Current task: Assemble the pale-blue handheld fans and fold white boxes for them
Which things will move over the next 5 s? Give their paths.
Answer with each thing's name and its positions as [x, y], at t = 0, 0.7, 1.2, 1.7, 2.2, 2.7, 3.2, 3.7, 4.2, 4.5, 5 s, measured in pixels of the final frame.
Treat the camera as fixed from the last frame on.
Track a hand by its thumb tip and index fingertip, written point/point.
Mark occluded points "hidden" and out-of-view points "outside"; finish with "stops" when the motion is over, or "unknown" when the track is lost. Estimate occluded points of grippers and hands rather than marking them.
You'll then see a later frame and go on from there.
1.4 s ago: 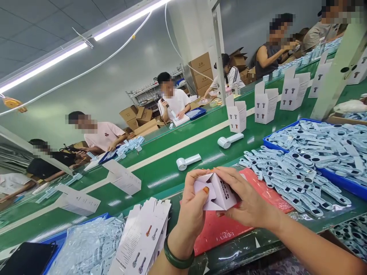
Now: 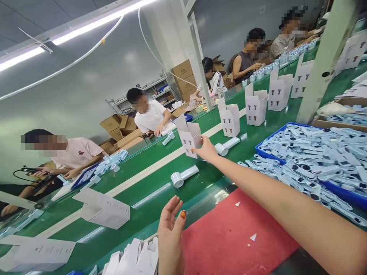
white fan box: [190, 137] [202, 138] stops
pale-blue handheld fan: [184, 176] [191, 173] [210, 209] outside outside stops
pale-blue handheld fan: [227, 146] [226, 146] [221, 161] [211, 247] [230, 266] stops
white fan box: hidden hidden hidden hidden outside [162, 266] [207, 250] [187, 238] [219, 264] outside hidden
left hand: [181, 206]/[175, 197] [187, 178]/[187, 172] [199, 216]/[202, 207] outside/[177, 252] outside outside outside/[187, 229] [195, 259]/[169, 213] [199, 248]/[185, 235] [200, 251]/outside outside
right hand: [192, 151]/[199, 139] [228, 147]/[227, 143] [231, 167]/[226, 160] [219, 240]/[207, 229] [217, 268]/[207, 252] outside/[180, 273] [212, 254]/[207, 243] outside/[228, 274] [225, 264]/[222, 224] [225, 268]/[212, 262] outside/[244, 203]

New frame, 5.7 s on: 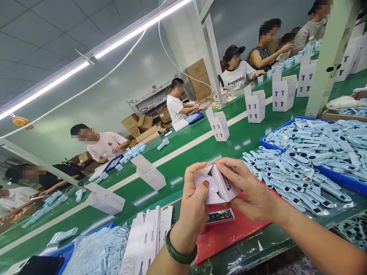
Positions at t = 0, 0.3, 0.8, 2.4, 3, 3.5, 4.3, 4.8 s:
white fan box: [217, 184] [212, 185] [212, 177] [211, 132] [216, 127] stops
white fan box: hidden hidden hidden [150, 237] [166, 213] [182, 214] [182, 195] [188, 199]
left hand: [208, 185]/[203, 167] [202, 182]/[197, 162] [223, 195]/[193, 155] [149, 248]/[149, 235] [168, 252]/[181, 239] [176, 217]/[169, 191] [192, 209]/[171, 181] [189, 206]/[186, 199]
right hand: [227, 194]/[217, 167] [227, 194]/[217, 168] [231, 193]/[220, 156] [219, 142]/[228, 135] [180, 201]/[173, 195] [191, 218]/[188, 206] [205, 199]/[192, 186] [196, 200]/[193, 200]

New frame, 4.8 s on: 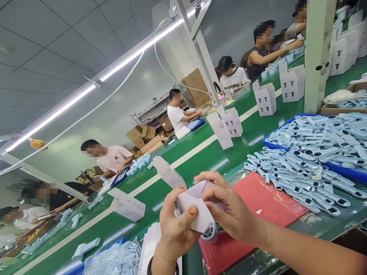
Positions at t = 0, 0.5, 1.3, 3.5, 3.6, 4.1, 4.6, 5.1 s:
white fan box: [197, 206] [197, 200] [219, 197] [210, 141] [217, 136] stops
white fan box: hidden hidden hidden [158, 237] [158, 237] [178, 224] [200, 228] [191, 202]
left hand: [198, 213]/[193, 205] [189, 223]/[183, 191] [211, 192]/[204, 175] [164, 254]/[159, 240] [160, 255]/[157, 240] [188, 258]/[199, 238] [194, 229]/[185, 201] [195, 219]/[182, 192]
right hand: [202, 206]/[201, 207] [210, 234]/[201, 167] [219, 216]/[212, 177] [217, 153]/[227, 142] [218, 152]/[226, 144] [192, 218]/[185, 211] [212, 236]/[207, 228] [218, 194]/[208, 175]

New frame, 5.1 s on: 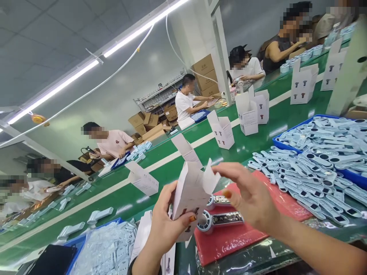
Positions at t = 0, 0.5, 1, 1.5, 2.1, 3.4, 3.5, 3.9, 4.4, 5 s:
white fan box: [192, 195] [196, 199] [207, 206] [204, 203] [207, 201] [210, 200] [204, 197] [184, 185] [156, 165] [184, 154]
left hand: [194, 212]/[182, 183] [200, 206]/[180, 182] [203, 210]/[191, 192] [204, 210]/[201, 200] [191, 210]/[191, 195] [206, 224]/[184, 172] [215, 229]/[183, 174] [171, 196]/[175, 174] [169, 175]/[179, 162] [160, 254]/[151, 231]
right hand: [222, 190]/[214, 169] [217, 202]/[205, 193] [212, 200]/[206, 178] [212, 204]/[201, 201] [209, 234]/[211, 170] unknown

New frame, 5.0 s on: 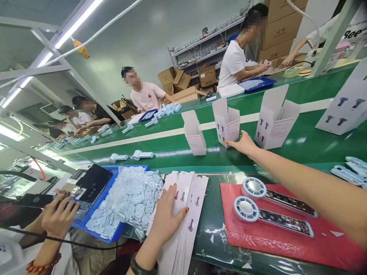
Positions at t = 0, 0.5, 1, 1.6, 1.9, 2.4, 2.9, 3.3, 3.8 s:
white fan box: [227, 124] [238, 119] stops
white fan box: [178, 202] [194, 191] [230, 204] [238, 177] [246, 186] [256, 190] [269, 204] [297, 205] [298, 207]
left hand: [182, 208]/[175, 186] [202, 228]/[225, 219] [233, 198]/[236, 168] [257, 204]/[235, 158] [268, 213]/[267, 170] [288, 211]/outside unknown
right hand: [226, 142]/[240, 131] [216, 185]/[207, 176] [271, 231]/[255, 214] outside outside outside/[350, 217] unknown

